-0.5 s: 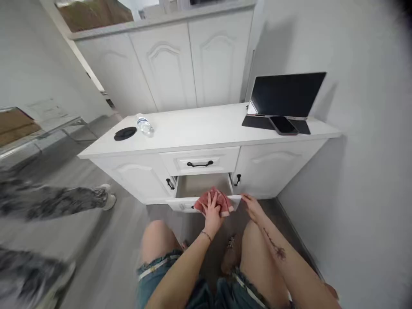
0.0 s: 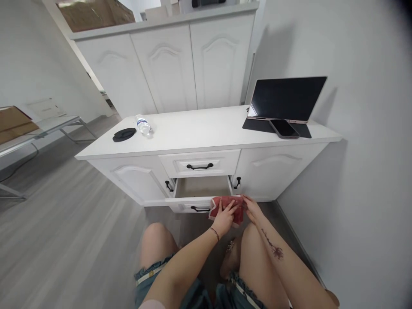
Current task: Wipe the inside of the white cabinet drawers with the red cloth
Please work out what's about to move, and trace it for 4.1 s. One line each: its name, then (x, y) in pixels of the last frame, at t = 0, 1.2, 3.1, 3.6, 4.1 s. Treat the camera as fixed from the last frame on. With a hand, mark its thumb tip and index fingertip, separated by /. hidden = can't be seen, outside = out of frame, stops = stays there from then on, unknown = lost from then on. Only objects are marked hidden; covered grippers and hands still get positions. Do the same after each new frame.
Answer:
red cloth: (227, 209) (174, 209) hidden (231, 211) (223, 207)
left hand: (233, 219)/(238, 217) (174, 217)/(186, 211) unknown

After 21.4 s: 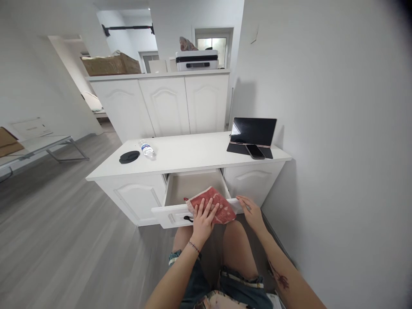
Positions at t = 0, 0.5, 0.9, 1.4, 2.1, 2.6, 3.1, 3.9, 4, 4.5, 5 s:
red cloth: (211, 206) (226, 209) (229, 217) (222, 221) (190, 222) (165, 222) (187, 218) (221, 214) (223, 214) (219, 238) (191, 251)
white drawer with black handle: (198, 202) (197, 202) (197, 202) (198, 203) (197, 203) (196, 203) (196, 202) (196, 202) (196, 201) (195, 201) (195, 193)
left hand: (210, 218)/(218, 204) (228, 220)/(234, 209) (230, 225)/(235, 218) (219, 229)/(226, 221) unknown
right hand: (240, 200)/(235, 199) (240, 197)/(234, 198) (236, 199)/(234, 198) (236, 199)/(235, 198) (236, 200)/(235, 199) (236, 201)/(235, 199) (236, 201)/(235, 199) (236, 199)/(234, 198) (236, 199)/(234, 198) (221, 202)/(220, 200) (217, 188)/(217, 188)

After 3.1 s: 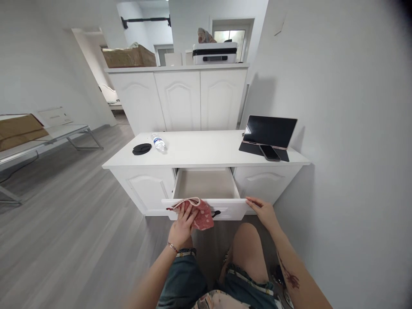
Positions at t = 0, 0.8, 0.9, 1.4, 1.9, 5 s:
red cloth: (194, 213) (229, 212) (231, 212) (227, 236) (197, 245) hidden
white drawer with black handle: (205, 198) (204, 198) (205, 197) (204, 199) (205, 191) (205, 177)
white drawer with black handle: hidden hidden hidden hidden (203, 206) (205, 198)
left hand: (190, 221)/(197, 210) (224, 220)/(232, 211) (229, 220)/(236, 213) (227, 237)/(230, 233) (195, 240)/(195, 238) unknown
right hand: (247, 201)/(245, 199) (246, 200)/(245, 198) (247, 199)/(245, 198) (231, 201)/(229, 199) (227, 186)/(226, 186) (208, 208)/(206, 204)

